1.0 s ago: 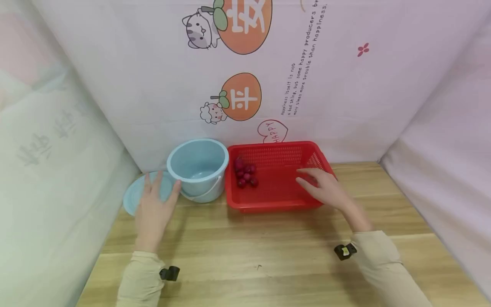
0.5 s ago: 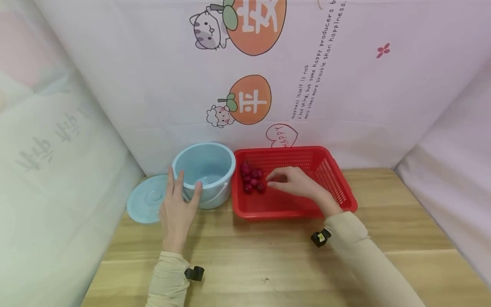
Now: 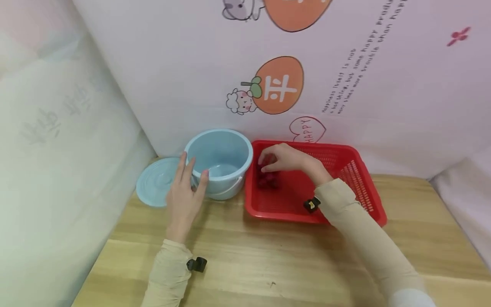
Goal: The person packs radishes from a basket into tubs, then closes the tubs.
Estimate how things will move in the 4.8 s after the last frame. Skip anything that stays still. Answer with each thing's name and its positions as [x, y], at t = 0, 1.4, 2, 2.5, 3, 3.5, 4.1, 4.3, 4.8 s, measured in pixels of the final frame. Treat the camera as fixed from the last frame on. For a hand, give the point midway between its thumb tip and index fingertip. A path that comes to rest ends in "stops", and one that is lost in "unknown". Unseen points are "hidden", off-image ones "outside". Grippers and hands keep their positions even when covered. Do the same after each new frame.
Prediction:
small red radish: [271, 171] [269, 156] [264, 134] [241, 140] [231, 143] [228, 150] [227, 155] [228, 161] hidden
right hand: [266, 170] [266, 160] [267, 134] [244, 139] [233, 142] [229, 152] [227, 158] stops

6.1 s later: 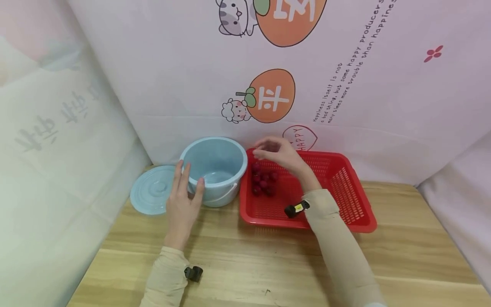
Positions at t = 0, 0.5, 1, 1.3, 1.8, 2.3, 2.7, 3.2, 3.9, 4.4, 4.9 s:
small red radish: [273, 177] [273, 177] [273, 177] [274, 175] [273, 176] [273, 176] [272, 172] [262, 164] [259, 153] [250, 150] [234, 154]
right hand: [259, 151] [271, 169] [275, 175] [276, 176] [273, 181] [274, 181] [273, 177] [264, 166] [263, 152] [254, 150] [238, 154]

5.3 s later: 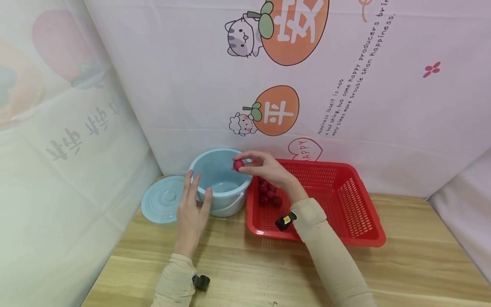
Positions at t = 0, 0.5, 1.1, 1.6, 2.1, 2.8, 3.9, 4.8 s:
small red radish: [238, 165] [235, 169] [229, 177] [227, 181] [227, 182] [217, 185] stops
right hand: [242, 165] [238, 170] [232, 179] [229, 184] [228, 185] [227, 183] [233, 173] [239, 170]

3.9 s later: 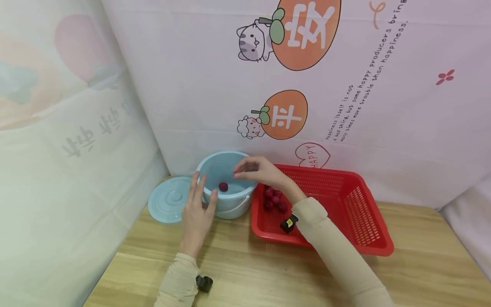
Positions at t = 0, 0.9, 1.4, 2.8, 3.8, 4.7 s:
right hand: [240, 175] [245, 173] [270, 171] [285, 204] [288, 207] [290, 202]

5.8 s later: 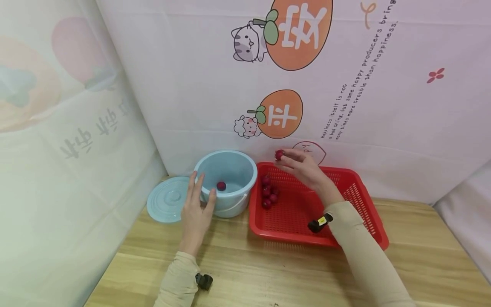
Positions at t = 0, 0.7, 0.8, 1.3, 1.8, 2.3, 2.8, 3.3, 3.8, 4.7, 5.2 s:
small red radish: [279, 154] [261, 155] [259, 156] [250, 158] [246, 162] [241, 167] [238, 173] [235, 178] [232, 183] hidden hidden
right hand: [284, 156] [265, 157] [263, 157] [255, 160] [251, 164] [246, 169] [242, 176] [239, 182] [236, 187] [232, 181] [235, 176]

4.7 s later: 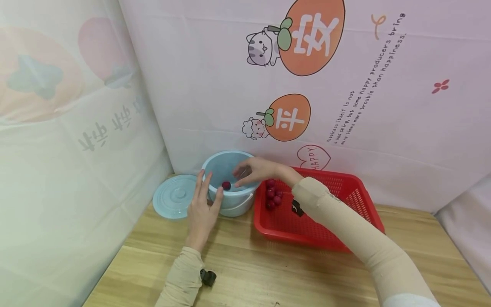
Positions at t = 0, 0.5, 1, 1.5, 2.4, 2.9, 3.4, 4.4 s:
right hand: [239, 181] [242, 176] [245, 170] [247, 169] [272, 170] [280, 181] [281, 199] [291, 207]

